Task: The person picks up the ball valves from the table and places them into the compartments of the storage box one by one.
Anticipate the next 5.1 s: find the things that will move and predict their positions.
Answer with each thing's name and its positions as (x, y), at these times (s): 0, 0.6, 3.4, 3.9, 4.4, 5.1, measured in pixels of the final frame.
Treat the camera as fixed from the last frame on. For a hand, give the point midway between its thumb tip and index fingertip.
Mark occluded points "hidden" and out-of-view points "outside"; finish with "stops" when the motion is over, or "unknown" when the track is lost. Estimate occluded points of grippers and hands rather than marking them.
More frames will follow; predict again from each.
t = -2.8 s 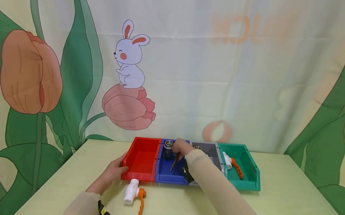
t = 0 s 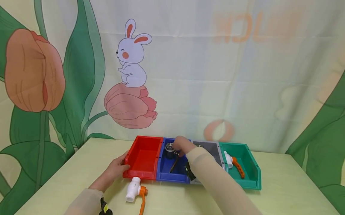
white plastic ball valve with orange handle: (135, 190) (135, 190) (133, 189) (136, 188) (139, 174) (143, 155)
right hand: (172, 146) (168, 139) (141, 186) (142, 184) (143, 171) (147, 153)

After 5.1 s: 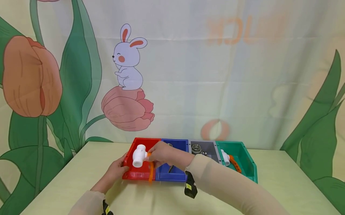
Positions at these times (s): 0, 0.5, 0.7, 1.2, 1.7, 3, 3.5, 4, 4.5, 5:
white plastic ball valve with orange handle: (141, 156) (143, 142) (144, 138) (143, 135) (143, 135) (141, 148) (140, 150) (140, 152) (139, 155) (139, 157)
right hand: (145, 154) (147, 141) (147, 138) (147, 135) (147, 134) (144, 143) unknown

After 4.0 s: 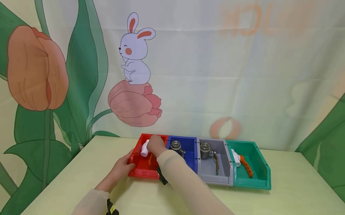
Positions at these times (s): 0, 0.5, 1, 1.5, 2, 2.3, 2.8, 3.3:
right hand: (148, 143) (146, 146) (147, 148) (146, 149) unknown

